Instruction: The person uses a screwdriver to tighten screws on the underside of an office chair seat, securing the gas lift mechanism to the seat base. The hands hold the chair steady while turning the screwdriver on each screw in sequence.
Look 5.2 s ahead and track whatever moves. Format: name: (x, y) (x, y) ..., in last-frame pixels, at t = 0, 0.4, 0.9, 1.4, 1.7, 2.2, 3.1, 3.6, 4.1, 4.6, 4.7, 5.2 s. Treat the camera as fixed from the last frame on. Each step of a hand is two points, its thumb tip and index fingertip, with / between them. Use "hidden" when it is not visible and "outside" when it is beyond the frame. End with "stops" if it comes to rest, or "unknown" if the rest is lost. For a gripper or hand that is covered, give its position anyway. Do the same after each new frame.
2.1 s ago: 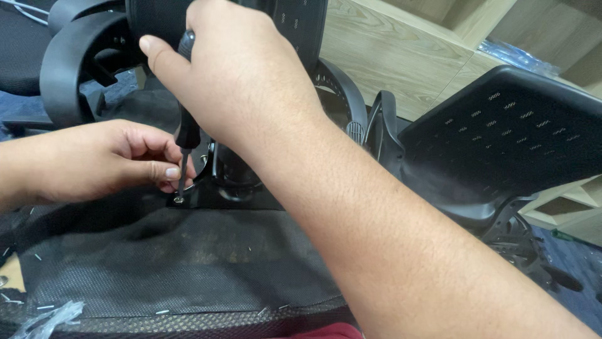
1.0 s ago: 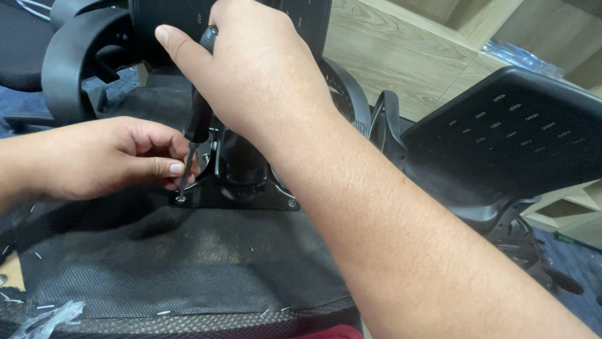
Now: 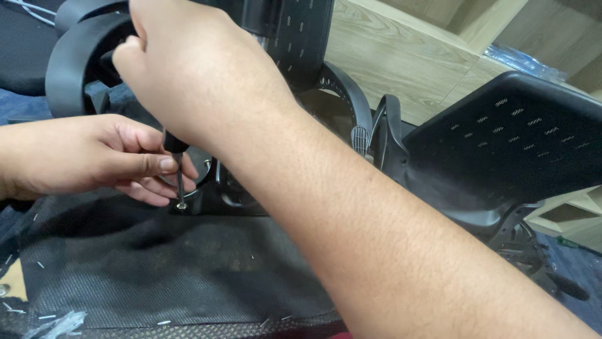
black-handled screwdriver: (174, 137) (167, 136) (183, 128) (185, 126) (185, 127) (186, 127) (180, 123) (184, 120) (180, 118) (167, 125) (161, 133) (154, 124)
left hand: (178, 156)/(185, 172) (181, 161)/(183, 177) (181, 155)/(187, 172) (184, 158)/(190, 175) (185, 159)/(190, 176) (183, 157)/(187, 177) (181, 154)/(187, 171) (182, 154)/(190, 170) (180, 153)/(187, 170) (175, 154)/(179, 175) (174, 155)/(178, 176) (164, 161)/(176, 180)
right hand: (132, 41)/(147, 37) (102, 62)/(130, 46) (151, 40)/(177, 30) (154, 41)/(177, 27) (149, 39)/(174, 23) (155, 38)/(181, 27) (146, 33)/(165, 16) (152, 34)/(174, 29) (145, 31)/(164, 19) (101, 39)/(138, 33) (59, 40)/(116, 25) (97, 60)/(112, 30)

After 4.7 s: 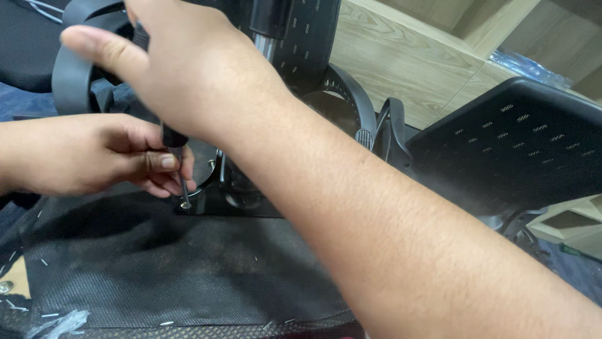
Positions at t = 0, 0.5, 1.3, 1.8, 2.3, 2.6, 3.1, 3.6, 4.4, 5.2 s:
black-handled screwdriver: (172, 133) (166, 124) (178, 126) (169, 147) (164, 135) (168, 140) (179, 137) (182, 134) (179, 142) (172, 132)
left hand: (183, 156)/(187, 176) (174, 161)/(184, 180) (182, 158)/(191, 177) (176, 162)/(186, 180) (175, 168)/(187, 182) (177, 167)/(189, 180) (182, 163)/(192, 181) (183, 164)/(192, 182) (185, 164)/(188, 183) (180, 168)/(187, 189)
right hand: (77, 41)/(132, 27) (114, 60)/(129, 32) (129, 55)/(151, 23) (120, 41)/(140, 17) (95, 70)/(116, 53) (108, 78)/(120, 30) (114, 45)/(152, 16) (129, 49)/(150, 37) (147, 40)/(172, 36) (126, 66)/(144, 66)

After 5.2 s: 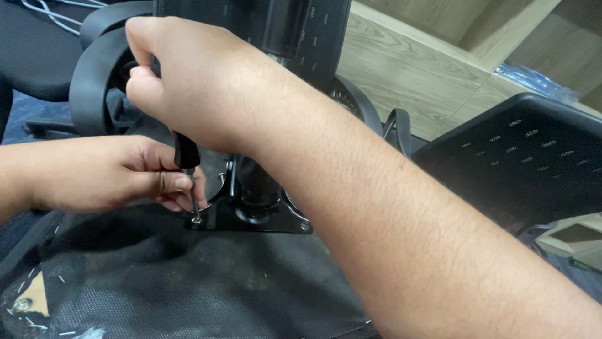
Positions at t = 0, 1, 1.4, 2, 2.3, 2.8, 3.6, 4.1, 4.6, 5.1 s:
black-handled screwdriver: (183, 143) (195, 144) (197, 140) (193, 137) (191, 138) (197, 140) (193, 144) (200, 145) (198, 157) (204, 159)
left hand: (190, 178)/(196, 198) (196, 178)/(201, 193) (202, 177)/(201, 195) (199, 175)/(200, 192) (195, 190)/(202, 200) (195, 205)/(205, 208) (194, 216)/(205, 218) (200, 217)/(207, 216) (190, 232)/(216, 203) (166, 233)/(194, 188)
right hand: (143, 81)/(160, 80) (158, 97)/(165, 84) (148, 88)/(188, 91) (170, 102)/(175, 67) (135, 76)/(175, 65) (162, 81)/(181, 65) (160, 86)/(184, 71) (161, 83)/(196, 75) (152, 97)/(197, 81) (166, 91)/(207, 77)

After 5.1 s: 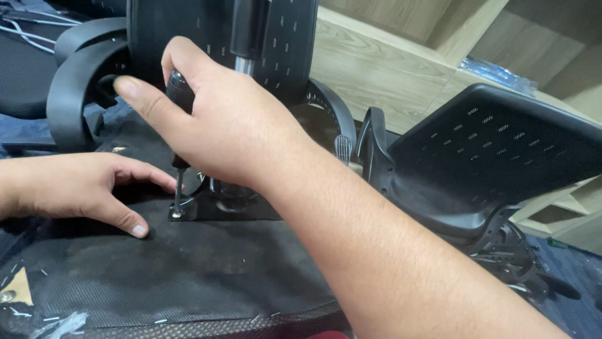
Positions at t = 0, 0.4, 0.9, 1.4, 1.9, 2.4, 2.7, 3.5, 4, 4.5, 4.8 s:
black-handled screwdriver: (180, 159) (180, 156) (183, 157) (177, 170) (168, 173) (212, 149) (277, 180) (274, 190) (274, 185) (278, 174) (276, 174)
left hand: (150, 236)/(176, 192) (152, 235)/(175, 193) (152, 236)/(175, 192) (151, 235)/(180, 192) (158, 232)/(185, 200) (168, 222)/(178, 214) (170, 220)/(181, 214) (169, 217)/(168, 214) (157, 221)/(161, 212) (175, 218)/(153, 220) (163, 216)/(173, 216)
right hand: (139, 98)/(177, 84) (164, 103)/(181, 76) (169, 98)/(185, 82) (158, 104)/(177, 73) (159, 110)/(174, 85) (218, 100)/(231, 94) (298, 147)/(297, 137) (303, 168)/(301, 153) (301, 167)/(301, 150) (303, 160)/(305, 141) (304, 161)/(306, 142)

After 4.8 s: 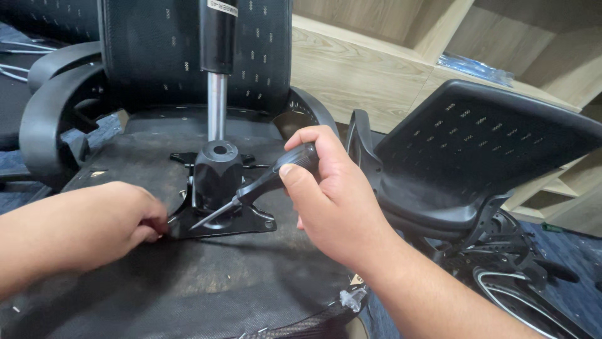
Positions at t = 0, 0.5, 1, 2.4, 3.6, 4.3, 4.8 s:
black-handled screwdriver: (258, 186) (256, 196) (256, 191) (312, 175) (305, 178) (309, 176) (320, 137)
left hand: (152, 237)/(162, 236) (157, 237)/(153, 237) (157, 237)/(158, 228) (150, 244)/(154, 228) (165, 236)/(160, 234) (162, 238)/(159, 236) (164, 242)/(139, 241)
right hand: (284, 170)/(286, 152) (283, 181)/(284, 162) (282, 180)/(284, 158) (334, 158)/(338, 147) (324, 156)/(328, 158) (331, 146)/(330, 150) (361, 105)/(365, 110)

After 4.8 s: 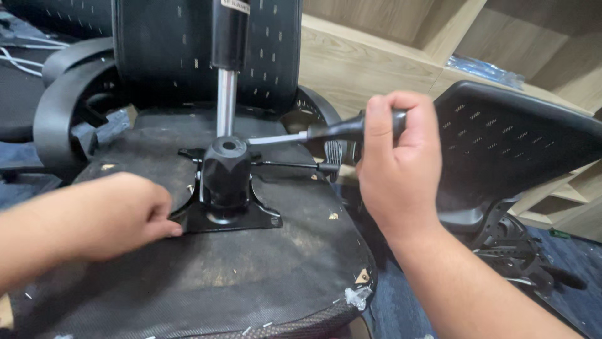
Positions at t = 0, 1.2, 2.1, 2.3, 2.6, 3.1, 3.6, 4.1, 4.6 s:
black-handled screwdriver: (331, 131) (234, 187) (175, 160) (158, 153) (158, 148) (159, 151) (149, 160) (157, 159) (158, 170)
left hand: (172, 233)/(147, 231) (162, 213)/(164, 212) (161, 226)/(156, 228) (167, 226)/(162, 227) (172, 227)/(167, 224) (175, 229)/(173, 225) stops
right hand: (374, 99)/(378, 105) (246, 170)/(270, 157) (136, 128)/(177, 96) (95, 98)/(159, 79) (117, 95)/(155, 90) (104, 96)/(150, 73) (110, 95)/(144, 84) (114, 97)/(152, 99) (127, 108)/(147, 80)

